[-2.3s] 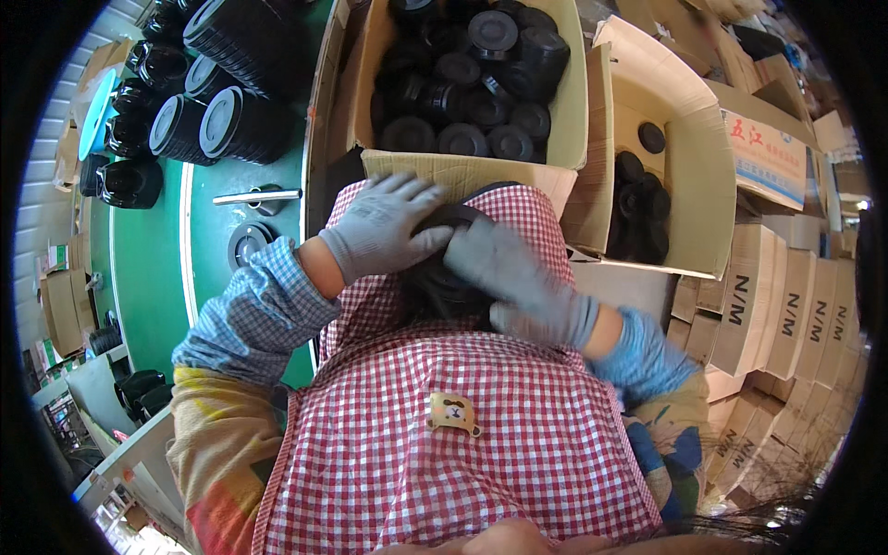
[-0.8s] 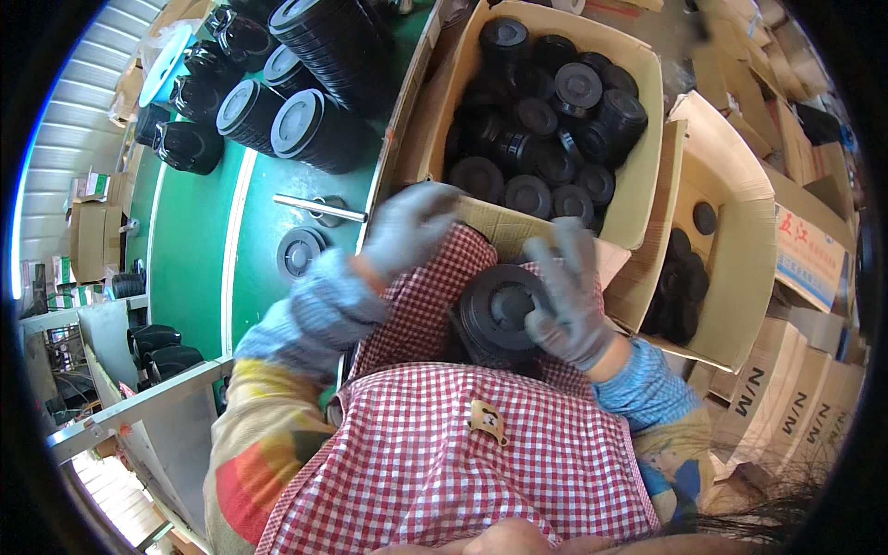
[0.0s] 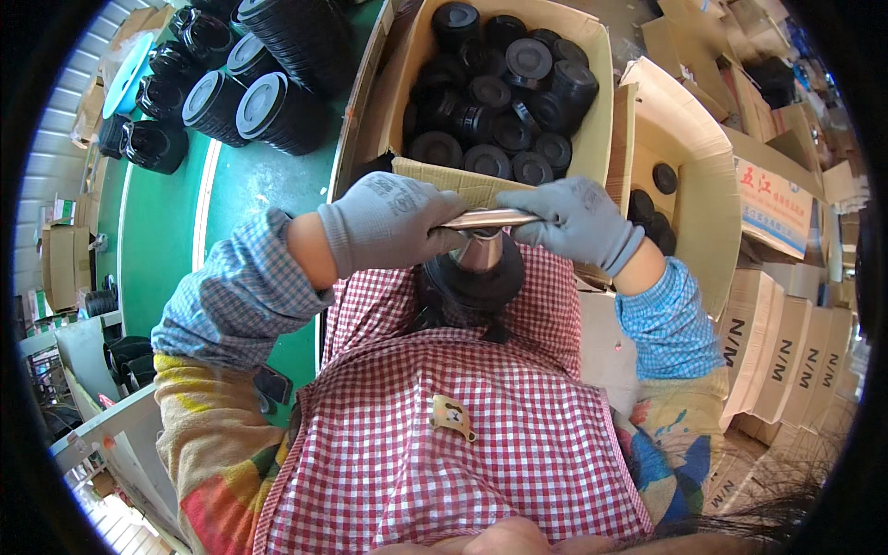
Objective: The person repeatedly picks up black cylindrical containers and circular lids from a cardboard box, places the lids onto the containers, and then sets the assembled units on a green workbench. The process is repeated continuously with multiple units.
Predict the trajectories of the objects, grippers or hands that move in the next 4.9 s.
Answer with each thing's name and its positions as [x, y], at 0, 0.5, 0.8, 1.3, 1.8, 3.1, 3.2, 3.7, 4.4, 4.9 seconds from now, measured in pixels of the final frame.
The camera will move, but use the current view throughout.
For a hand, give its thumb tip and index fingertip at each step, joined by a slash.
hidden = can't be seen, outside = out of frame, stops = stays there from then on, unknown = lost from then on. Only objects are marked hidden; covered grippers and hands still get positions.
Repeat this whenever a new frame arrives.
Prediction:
metal T-handle wrench: [481, 229] [493, 248] [486, 237] [470, 215] [493, 236] [294, 174] stops
black thermos jug: [465, 298] [465, 298] [465, 298] [465, 298] [465, 298] [174, 152] [179, 137] [167, 124] stops
black thermos jug: hidden hidden hidden hidden hidden [142, 371] [142, 371] [142, 371] [140, 374] [128, 240]
left hand: [450, 237]/[446, 217] [475, 233]/[477, 226] [491, 210]/[487, 204] [546, 339]/[546, 313] [464, 305]/[441, 301] [179, 172]/[181, 173] [187, 153]/[187, 155] [193, 151]/[176, 156] [156, 363]/[147, 376] [162, 262]/[147, 260]
right hand: [512, 234]/[501, 198] [522, 272]/[507, 224] [467, 303]/[440, 216] [560, 183]/[465, 177] [503, 247]/[515, 232] [326, 176]/[327, 160] [343, 173]/[341, 157] [464, 186]/[459, 179] [509, 194]/[498, 188] [508, 213]/[496, 198]

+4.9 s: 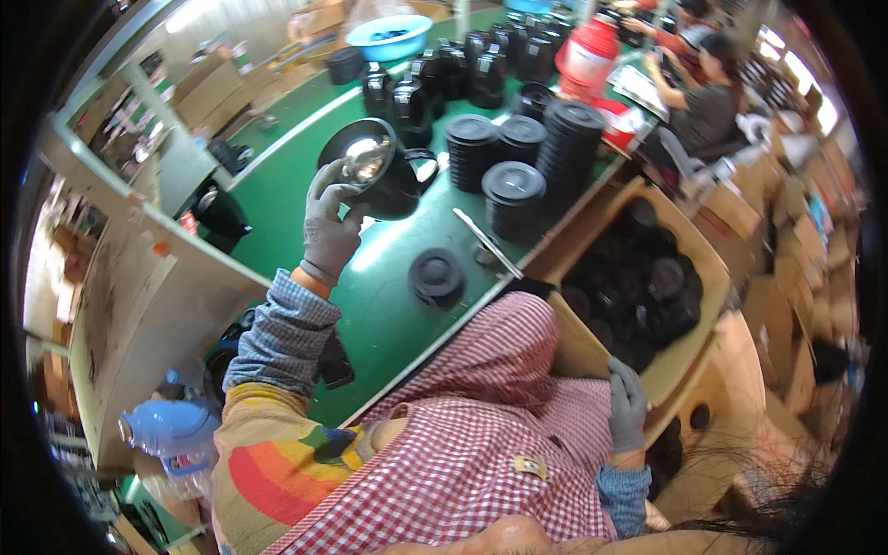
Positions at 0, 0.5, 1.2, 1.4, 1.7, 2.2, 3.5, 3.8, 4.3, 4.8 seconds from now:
black thermos jug: [372, 169] [573, 409] [566, 397] [576, 392] [576, 392] [559, 420] [558, 418] [561, 419] [553, 414] [532, 407]
round black lid: [513, 183] [513, 183] [517, 183] [514, 180] [607, 338] [583, 402] [579, 401] [581, 402] [578, 388] [575, 393]
left hand: [361, 209]/[355, 195] [541, 368]/[557, 372] [512, 214]/[510, 185] [498, 203]/[505, 179] [562, 329]/[592, 310] [580, 379]/[583, 387] [580, 384]/[584, 385] [578, 391]/[582, 390] [575, 373]/[599, 348] [598, 375]/[601, 362]
right hand: [614, 378]/[611, 364] [626, 392]/[624, 361] [575, 397]/[580, 386] [612, 374]/[614, 360] [663, 356]/[640, 329] [588, 398]/[590, 404] [588, 394]/[592, 402] [587, 394]/[591, 401] [591, 399]/[601, 374] [529, 430]/[549, 373]

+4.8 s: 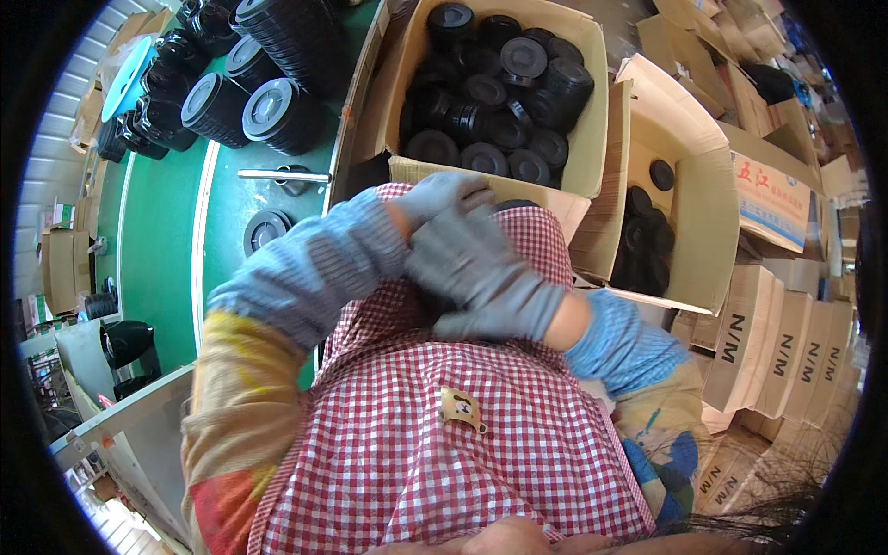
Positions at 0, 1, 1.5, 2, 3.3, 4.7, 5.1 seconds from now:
metal T-handle wrench: [286, 176] [286, 176] [286, 176] [286, 176] [491, 255] [481, 234] [587, 155]
black thermos jug: [433, 302] [461, 301] [460, 306] [472, 295] [472, 295] [472, 295] [462, 269]
round black lid: [466, 261] [472, 273] [467, 281] [477, 268] [477, 268] [477, 268] [465, 239]
left hand: [491, 216]/[490, 197] [490, 237]/[501, 220] [493, 230]/[500, 210] [270, 182]/[271, 164] [465, 246]/[448, 244] [422, 233]/[427, 247] [420, 326]/[448, 328]
right hand: [444, 331]/[416, 261] [485, 279]/[467, 245] [476, 290]/[442, 259] [526, 230]/[522, 193] [516, 269]/[494, 233] [500, 237]/[506, 211] [597, 180]/[584, 185]

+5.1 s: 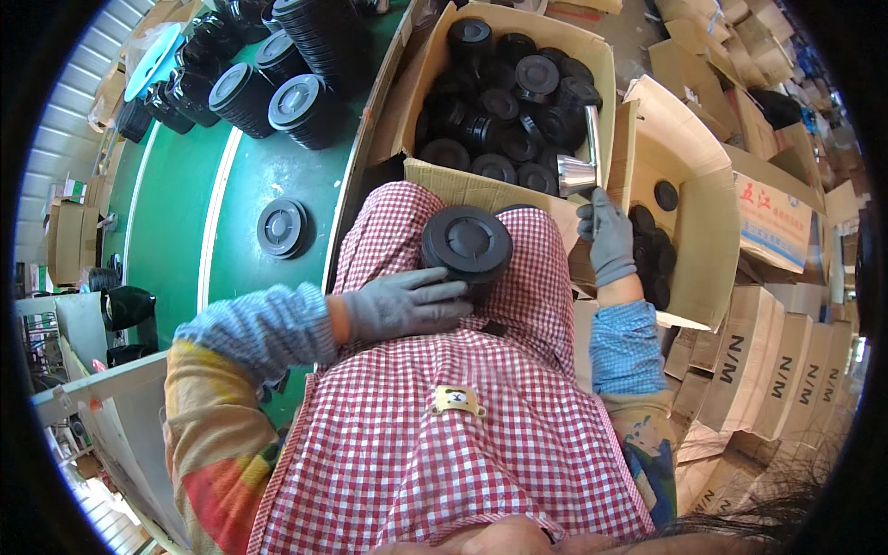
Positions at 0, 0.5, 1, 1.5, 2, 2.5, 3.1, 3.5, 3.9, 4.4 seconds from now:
metal T-handle wrench: [587, 164] [536, 166] [466, 188] [478, 198] [481, 208] [551, 146] [324, 176] [292, 176] stops
black thermos jug: [465, 269] [458, 252] [465, 261] [469, 257] [469, 257] [469, 247] [171, 178] [162, 150] stops
round black lid: [468, 240] [459, 215] [464, 231] [477, 226] [477, 226] [472, 224] hidden hidden hidden hidden
left hand: [421, 324]/[449, 326] [439, 314]/[444, 313] [418, 306]/[438, 298] [445, 216]/[443, 206] [464, 192]/[448, 207] [427, 291]/[451, 290] [178, 219]/[180, 213] [169, 162]/[170, 167] [157, 195]/[145, 203] [134, 313]/[123, 316]
right hand: [595, 185]/[584, 192] [556, 194]/[551, 192] [511, 195]/[507, 192] [507, 203]/[490, 191] [492, 233]/[480, 203] [558, 170]/[554, 156] [357, 190]/[348, 161] [319, 195]/[322, 162] [518, 198]/[520, 183] [604, 236]/[606, 226]

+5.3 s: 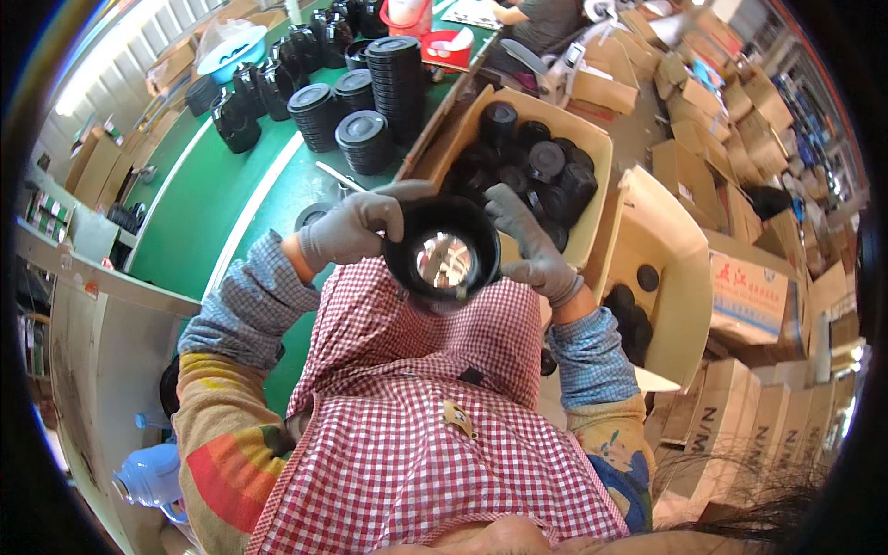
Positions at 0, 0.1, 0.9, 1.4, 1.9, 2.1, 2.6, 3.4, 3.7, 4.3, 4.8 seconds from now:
black thermos jug: [443, 254] [446, 298] [441, 303] [456, 253] [456, 253] [456, 253] [450, 291] [454, 290] [460, 302] [455, 302] [451, 297]
round black lid: [361, 128] [361, 128] [361, 128] [364, 129] [473, 216] [474, 258] [463, 285] [466, 276] [468, 289] [461, 290] [458, 279]
left hand: [392, 251]/[390, 239] [404, 276]/[409, 267] [436, 287]/[441, 267] [359, 156]/[354, 131] [427, 217]/[451, 207] [448, 242]/[477, 249] [457, 263]/[473, 276] [448, 266]/[465, 267] [454, 277]/[466, 271] [454, 273]/[469, 268] [452, 263]/[468, 260]
right hand: [499, 275]/[497, 193] [484, 325]/[474, 241] [472, 321]/[491, 298] [525, 267]/[528, 246] [529, 212]/[490, 211] [508, 264]/[482, 268] [482, 294]/[478, 295] [488, 285]/[487, 257] [483, 289]/[474, 267] [478, 292]/[467, 269] [474, 283]/[478, 251]

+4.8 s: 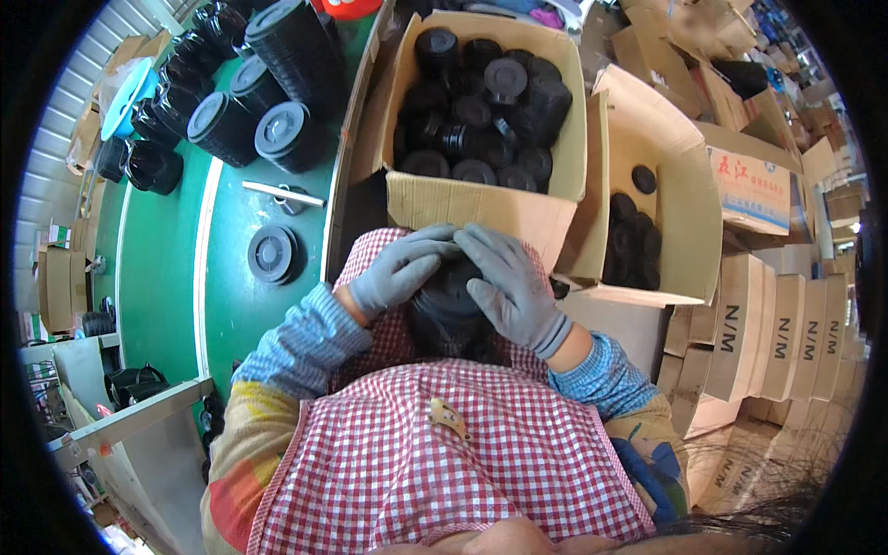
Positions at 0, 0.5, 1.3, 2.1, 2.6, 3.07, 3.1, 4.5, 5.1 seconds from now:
metal T-handle wrench: [286, 196] [286, 196] [286, 196] [286, 196] [286, 196] [291, 198] [292, 197] [479, 259] [474, 262]
black thermos jug: [450, 322] [470, 324] [456, 323] [421, 337] [445, 327] [465, 319] stops
round black lid: [451, 284] [469, 284] [459, 284] hidden hidden [466, 282] stops
left hand: [436, 262]/[455, 249] [456, 312]/[457, 275] [466, 250]/[481, 236] [473, 250]/[478, 237] [505, 256]/[495, 248] [260, 199]/[270, 187] [264, 199]/[270, 189] [463, 278]/[449, 271] [446, 267]/[440, 262]
right hand: [470, 278]/[464, 236] [476, 256]/[457, 233] [475, 321]/[437, 261] [444, 343]/[406, 299] [421, 351]/[385, 314] [513, 223]/[506, 190] [510, 222]/[504, 186] [498, 275]/[482, 260] [490, 281]/[457, 249]

